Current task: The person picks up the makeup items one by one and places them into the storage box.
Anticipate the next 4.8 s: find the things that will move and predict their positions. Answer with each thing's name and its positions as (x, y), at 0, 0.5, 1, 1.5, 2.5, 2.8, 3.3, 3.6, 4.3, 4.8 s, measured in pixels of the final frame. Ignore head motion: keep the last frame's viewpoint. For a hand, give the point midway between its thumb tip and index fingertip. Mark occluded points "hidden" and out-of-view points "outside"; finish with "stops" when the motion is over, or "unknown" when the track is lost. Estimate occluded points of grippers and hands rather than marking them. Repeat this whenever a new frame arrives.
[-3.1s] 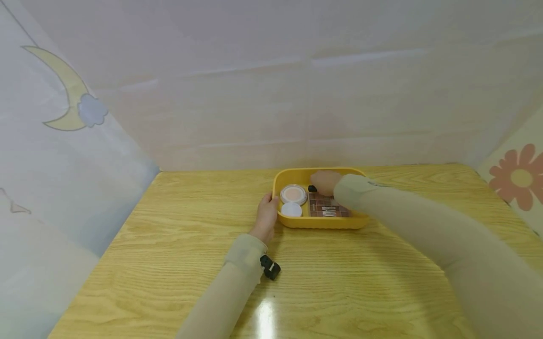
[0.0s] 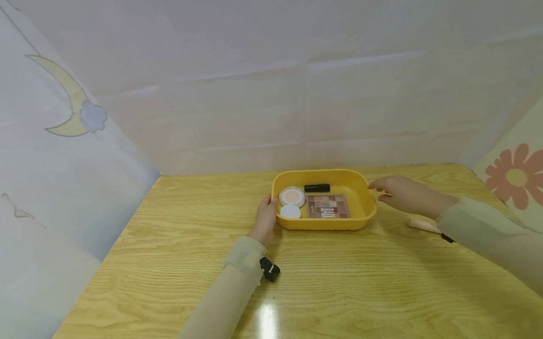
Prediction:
pale pink makeup tube: (427, 226) (427, 226) (427, 226) (427, 226) (427, 226) (426, 227) (426, 227) (423, 225) (410, 217) (402, 209)

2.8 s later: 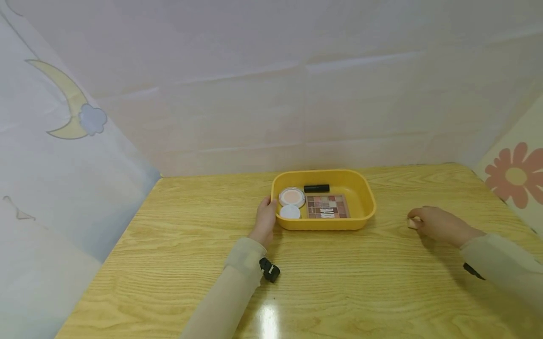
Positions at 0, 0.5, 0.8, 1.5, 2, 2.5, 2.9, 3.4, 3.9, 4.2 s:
pale pink makeup tube: (426, 227) (425, 227) (422, 225) (409, 217) (402, 209) (392, 200) (386, 198) (383, 196) (377, 192) (373, 191)
right hand: (417, 224) (417, 224) (417, 218) (408, 205) (403, 197) (391, 188) (386, 187) (382, 185) (376, 183) (372, 181)

